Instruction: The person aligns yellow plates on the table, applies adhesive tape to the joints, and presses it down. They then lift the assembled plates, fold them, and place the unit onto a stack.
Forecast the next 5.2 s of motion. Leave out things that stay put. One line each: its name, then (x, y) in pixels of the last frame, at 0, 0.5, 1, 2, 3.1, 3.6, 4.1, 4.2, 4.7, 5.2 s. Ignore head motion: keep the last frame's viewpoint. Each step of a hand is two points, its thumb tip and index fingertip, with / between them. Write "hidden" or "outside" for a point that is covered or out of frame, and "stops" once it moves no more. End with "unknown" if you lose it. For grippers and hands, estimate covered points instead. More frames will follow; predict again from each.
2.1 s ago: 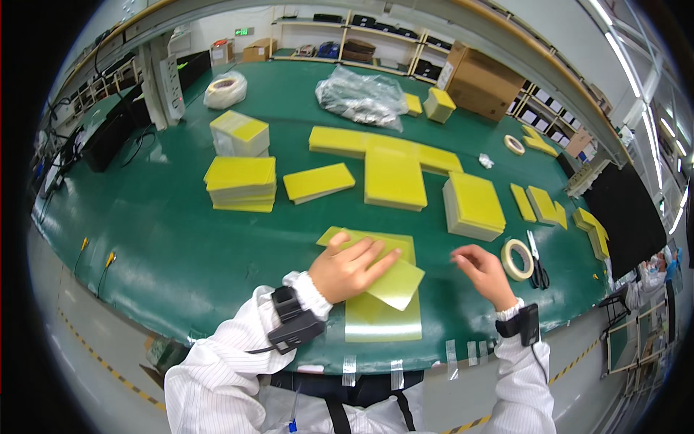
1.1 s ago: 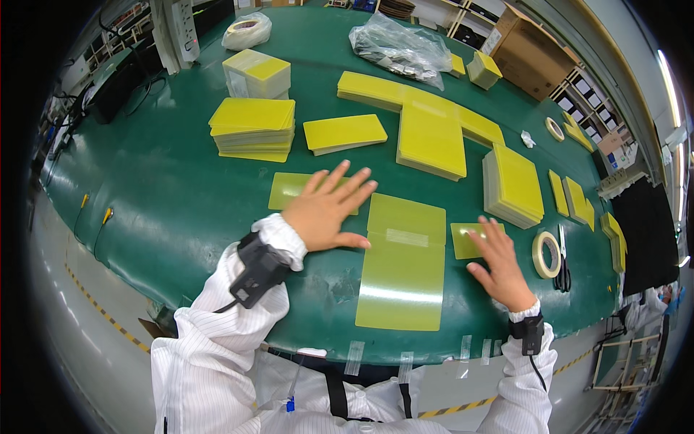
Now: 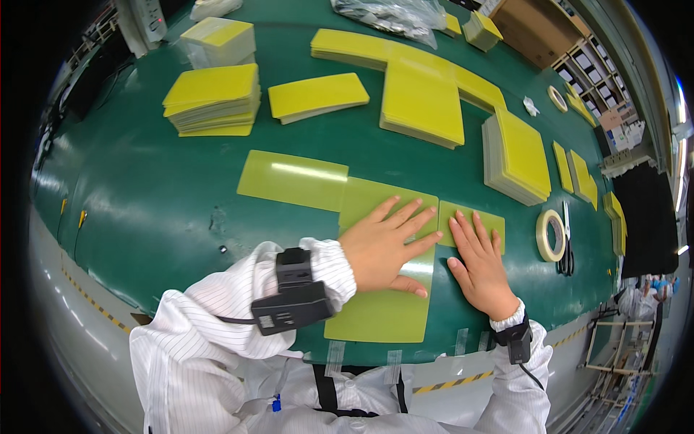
right hand: (447, 261)/(452, 222) (439, 265)/(449, 219) (440, 272)/(450, 222) (439, 273)/(450, 223) unknown

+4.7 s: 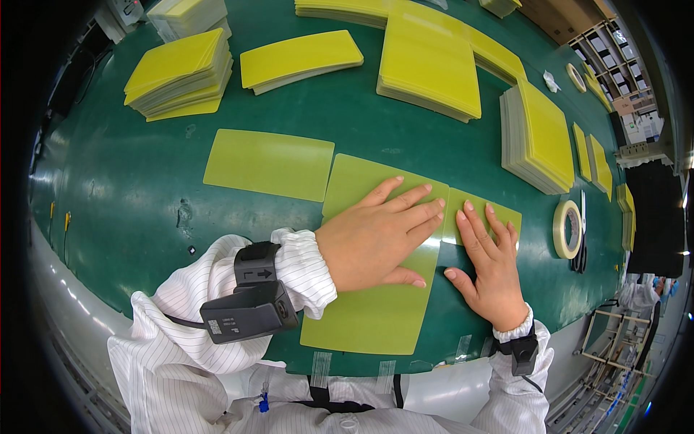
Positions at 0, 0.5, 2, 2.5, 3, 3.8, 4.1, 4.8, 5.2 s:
clear adhesive tape strip: (386, 376) (386, 376) (386, 376) (386, 376) (379, 372) (398, 369) (403, 365) (486, 337) (464, 200)

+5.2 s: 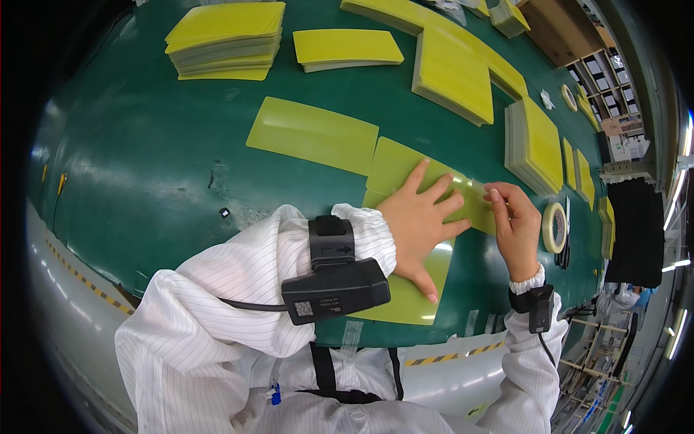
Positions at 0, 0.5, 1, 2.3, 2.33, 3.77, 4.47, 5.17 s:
clear adhesive tape strip: (477, 188) (469, 185) (466, 185) (466, 188) (466, 189) (460, 193) stops
right hand: (494, 194)/(491, 190) (488, 195)/(485, 188) (485, 197)/(483, 190) (487, 193)/(485, 187) (486, 194)/(484, 188) (465, 216)/(468, 202) (460, 233)/(465, 209) (443, 255)/(461, 218)

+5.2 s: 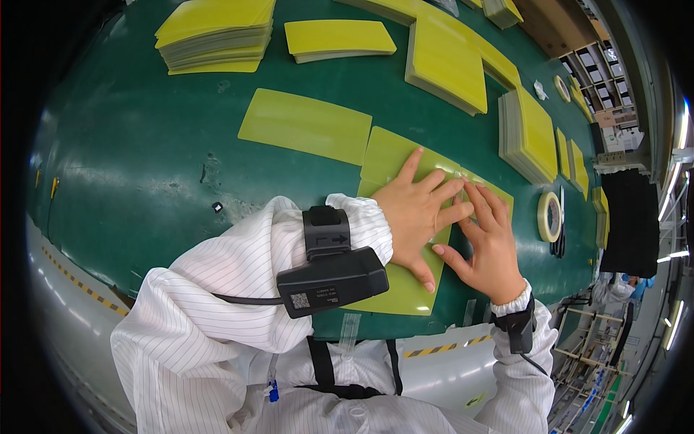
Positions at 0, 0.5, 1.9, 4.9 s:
clear adhesive tape strip: (458, 184) (438, 176) hidden hidden
left hand: (426, 283)/(465, 203) (403, 284)/(440, 192) (490, 179)/(456, 180) unknown
right hand: (439, 246)/(457, 209) (445, 218)/(469, 175) (446, 212)/(464, 173) unknown

